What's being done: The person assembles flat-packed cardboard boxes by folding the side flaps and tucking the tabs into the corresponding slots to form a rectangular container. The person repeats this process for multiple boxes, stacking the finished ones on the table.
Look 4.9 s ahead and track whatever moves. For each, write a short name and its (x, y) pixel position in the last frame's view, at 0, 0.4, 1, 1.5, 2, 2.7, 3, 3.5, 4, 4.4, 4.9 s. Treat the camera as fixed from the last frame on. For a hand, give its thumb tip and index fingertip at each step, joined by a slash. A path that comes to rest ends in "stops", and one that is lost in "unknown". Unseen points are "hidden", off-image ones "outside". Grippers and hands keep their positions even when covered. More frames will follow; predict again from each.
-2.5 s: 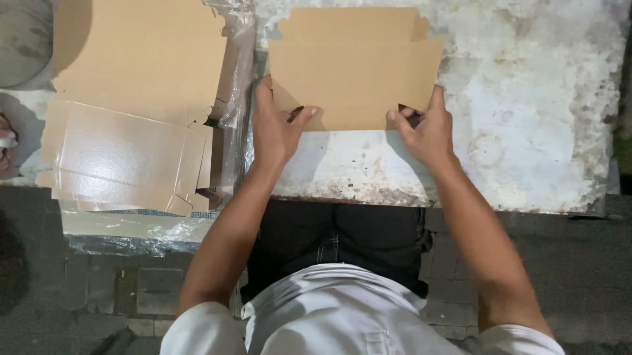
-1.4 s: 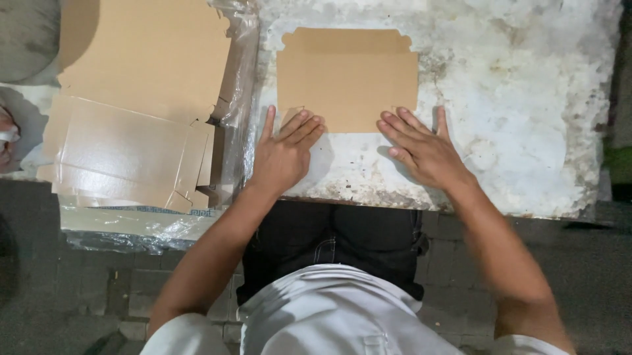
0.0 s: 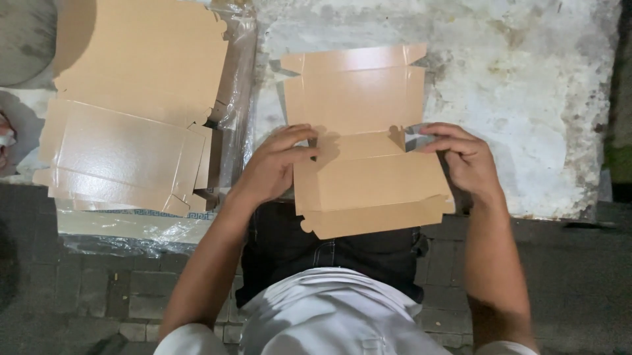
brown cardboard box blank: (359, 144) (359, 143) (354, 143) (352, 139) (358, 130) (367, 129) (365, 131) (365, 129) (367, 129) (365, 136) (365, 136)
left hand: (300, 154)/(322, 149) (304, 132)/(276, 107) (313, 109)/(296, 83) (323, 99)/(314, 79) (295, 58)/(317, 67) (319, 56)/(330, 76) (323, 49)/(342, 50) (323, 51)/(316, 72) (311, 48)/(317, 34) (324, 49)/(323, 37) (329, 58)/(327, 34)
right hand: (444, 148)/(422, 149) (424, 126)/(440, 104) (394, 102)/(393, 104) (394, 112)/(409, 83) (421, 60)/(416, 79) (438, 60)/(431, 88) (439, 64)/(430, 90) (436, 68)/(434, 74) (432, 67)/(443, 50) (423, 73)/(427, 48) (431, 72)/(436, 49)

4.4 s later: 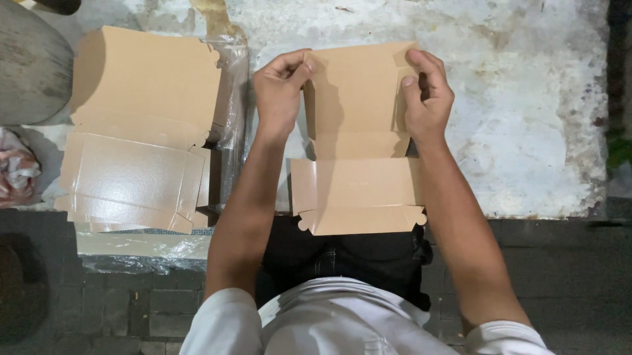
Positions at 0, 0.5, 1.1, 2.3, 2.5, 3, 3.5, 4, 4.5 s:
brown cardboard box blank: (359, 142) (359, 142) (359, 152) (364, 174) (364, 174) (365, 173) (367, 170) (361, 171) (339, 113)
left hand: (313, 64)/(312, 53) (318, 72)/(314, 50) (300, 73)/(321, 51) (328, 113)/(342, 103) (330, 124)/(344, 114) (327, 129)/(337, 115) (317, 120)/(330, 116) (313, 168)/(304, 168) (325, 97)/(327, 76)
right hand: (410, 77)/(411, 54) (417, 76)/(421, 53) (417, 79)/(428, 53) (399, 104)/(380, 100) (392, 115)/(376, 112) (402, 122)/(396, 110) (414, 124)/(399, 104) (540, 77)/(464, 76) (395, 110)/(402, 92)

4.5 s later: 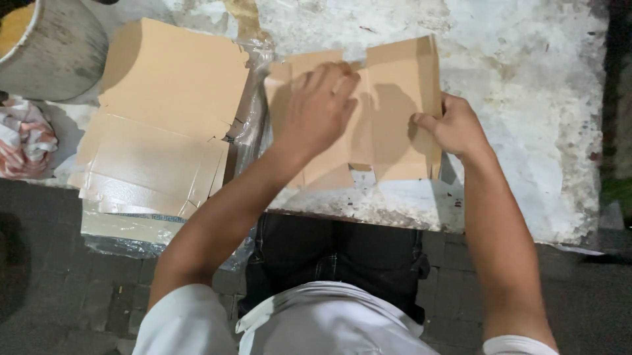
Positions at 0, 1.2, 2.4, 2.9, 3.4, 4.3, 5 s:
brown cardboard box blank: (359, 116) (363, 88) (327, 74) (323, 75) (327, 74) (345, 81) (344, 72)
left hand: (350, 98)/(354, 79) (351, 113)/(357, 93) (368, 139)/(370, 134) (372, 139)/(371, 131) (370, 144)/(371, 136) (326, 134)/(320, 120) (343, 146)/(327, 124)
right hand: (412, 119)/(419, 104) (441, 117)/(447, 102) (379, 137)/(387, 130) (376, 134)/(388, 132) (373, 144)/(377, 135) (427, 109)/(434, 101) (368, 146)/(370, 147)

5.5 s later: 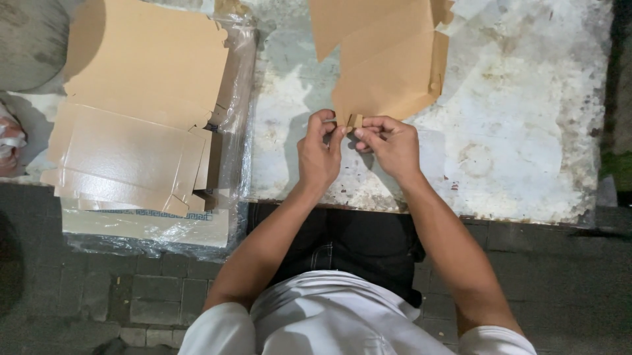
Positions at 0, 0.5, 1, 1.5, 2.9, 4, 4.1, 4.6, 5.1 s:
brown cardboard box blank: (385, 51) (385, 55) (384, 56) (357, 61) (336, 61) (328, 79) stops
left hand: (342, 127)/(333, 116) (344, 128)/(335, 118) (354, 128)/(346, 130) (291, 114)/(287, 116) (373, 65)/(369, 80) (361, 103)/(357, 114) (361, 105)/(355, 116) (372, 110)/(359, 126) (367, 117)/(359, 118)
right hand: (359, 132)/(362, 123) (357, 134)/(355, 125) (355, 139)/(347, 128) (439, 95)/(450, 86) (365, 115)/(385, 88) (369, 107)/(378, 109) (370, 108)/(376, 107) (370, 113)/(395, 95) (385, 117)/(417, 87)

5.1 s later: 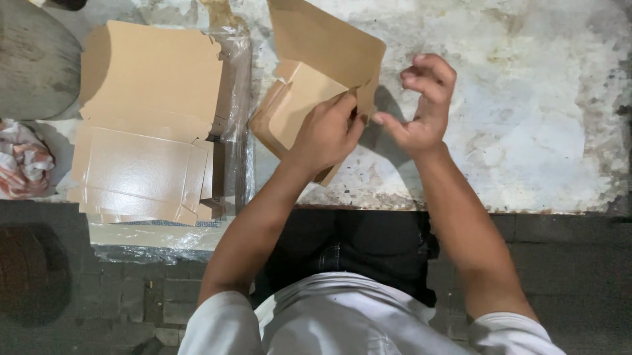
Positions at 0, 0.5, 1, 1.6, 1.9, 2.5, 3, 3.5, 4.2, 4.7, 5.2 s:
brown cardboard box blank: (318, 81) (351, 76) (343, 67) (342, 75) (344, 77) (339, 78) (333, 77) (327, 73) (326, 64) (316, 71) (345, 93)
left hand: (362, 115)/(354, 118) (368, 126)/(368, 120) (371, 115)/(370, 124) (376, 115)/(371, 126) (376, 119)/(374, 133) (375, 122)/(376, 134) (375, 123)/(378, 119) (370, 137)/(377, 133) (339, 117)/(345, 112) (342, 120)/(341, 123) (345, 117)/(321, 125)
right hand: (377, 116)/(406, 82) (423, 99)/(433, 97) (399, 115)/(410, 110) (390, 129)/(396, 119) (387, 136)/(388, 127) (387, 135)/(388, 124) (384, 137)/(381, 104) (396, 117)/(411, 82) (399, 100)/(402, 83) (359, 138)/(366, 126) (355, 129)/(361, 134)

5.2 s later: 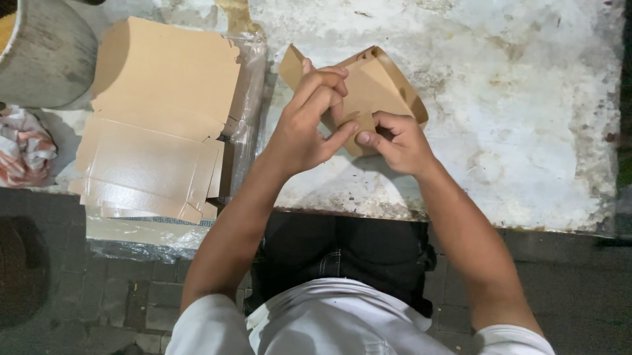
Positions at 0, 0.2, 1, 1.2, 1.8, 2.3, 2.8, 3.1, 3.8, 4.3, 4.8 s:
left hand: (355, 118)/(333, 124) (360, 118)/(336, 107) (344, 119)/(350, 128) (337, 118)/(347, 127) (338, 129)/(342, 124) (340, 130)/(342, 125) (341, 128)/(342, 125) (342, 126)/(343, 124) (332, 124)/(339, 131) (339, 128)/(339, 133) (347, 135)/(344, 123)
right hand: (361, 133)/(366, 139) (358, 132)/(360, 125) (364, 124)/(362, 123) (365, 126)/(362, 124) (357, 121)/(355, 122) (359, 123)/(359, 124) (357, 122)/(357, 119) (362, 121)/(362, 116) (359, 122)/(362, 107) (354, 126)/(353, 104) (348, 132)/(349, 114)

